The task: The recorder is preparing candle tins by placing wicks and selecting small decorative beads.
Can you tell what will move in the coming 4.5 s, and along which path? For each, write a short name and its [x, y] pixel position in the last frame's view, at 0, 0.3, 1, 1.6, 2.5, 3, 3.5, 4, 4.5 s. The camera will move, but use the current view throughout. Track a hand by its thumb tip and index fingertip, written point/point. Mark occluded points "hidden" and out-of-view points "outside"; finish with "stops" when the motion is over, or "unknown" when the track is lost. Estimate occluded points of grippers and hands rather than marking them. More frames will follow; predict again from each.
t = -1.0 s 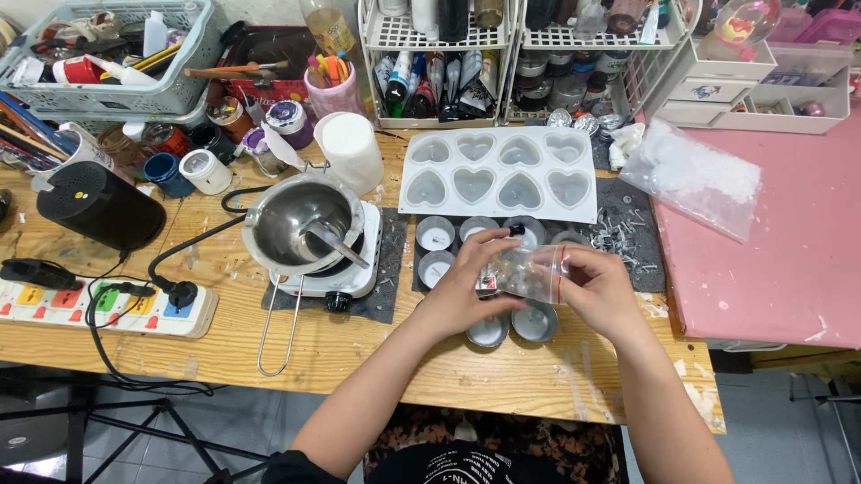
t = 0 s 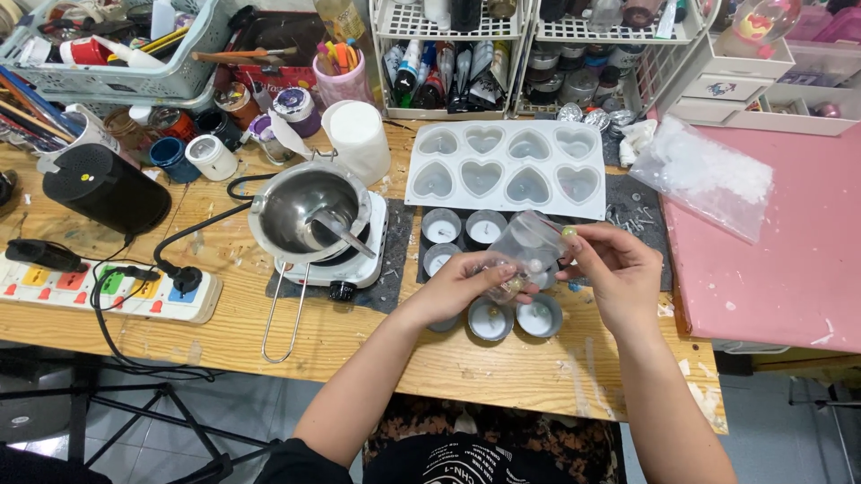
small clear zip bag of beads: [525, 253] [526, 248] [473, 323] [446, 341] [444, 335] [443, 332] [485, 282] [537, 225] [527, 237]
small green bead: [568, 233] [575, 230] [581, 222] [492, 220] hidden hidden [487, 230] stops
left hand: [507, 269]/[528, 270] [513, 282]/[530, 265] [455, 359]/[475, 338] [443, 371]/[458, 346] [440, 365]/[455, 341] [440, 360]/[456, 339] [464, 325]/[484, 298] [508, 225]/[503, 216] [503, 229]/[498, 219]
right hand: [575, 241]/[571, 231] [580, 237]/[579, 226] [582, 230]/[591, 218] [498, 225]/[496, 215] [494, 227]/[494, 223] [494, 226]/[493, 223] [527, 221]/[521, 216] [591, 235]/[604, 213] [573, 253]/[582, 236]

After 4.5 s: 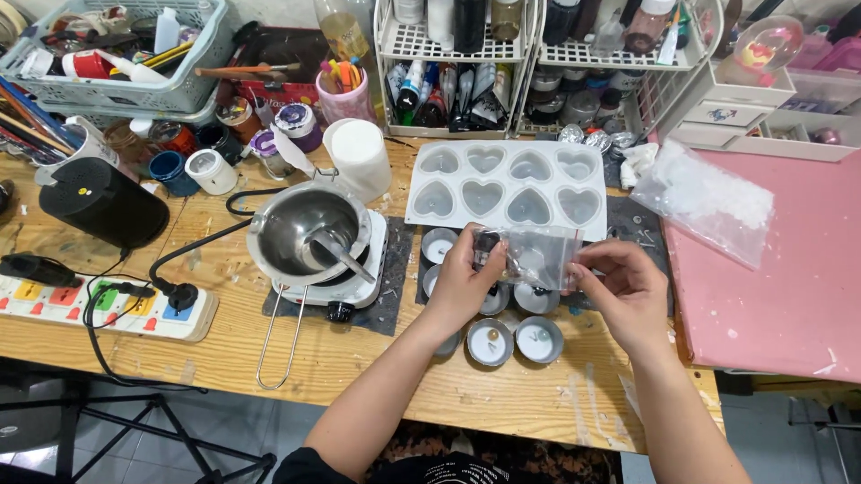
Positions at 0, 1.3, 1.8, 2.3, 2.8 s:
small clear zip bag of beads: [529, 257] [536, 269] [545, 273] [548, 278] [548, 281]
left hand: [505, 249]/[500, 238] [517, 265]/[509, 251] [521, 267]/[521, 256] [525, 270]/[525, 263] [526, 271]/[531, 260]
right hand: [575, 273]/[584, 256] [558, 290]/[547, 275] [556, 284]/[546, 264] [553, 288]/[551, 271] [553, 291]/[546, 275]

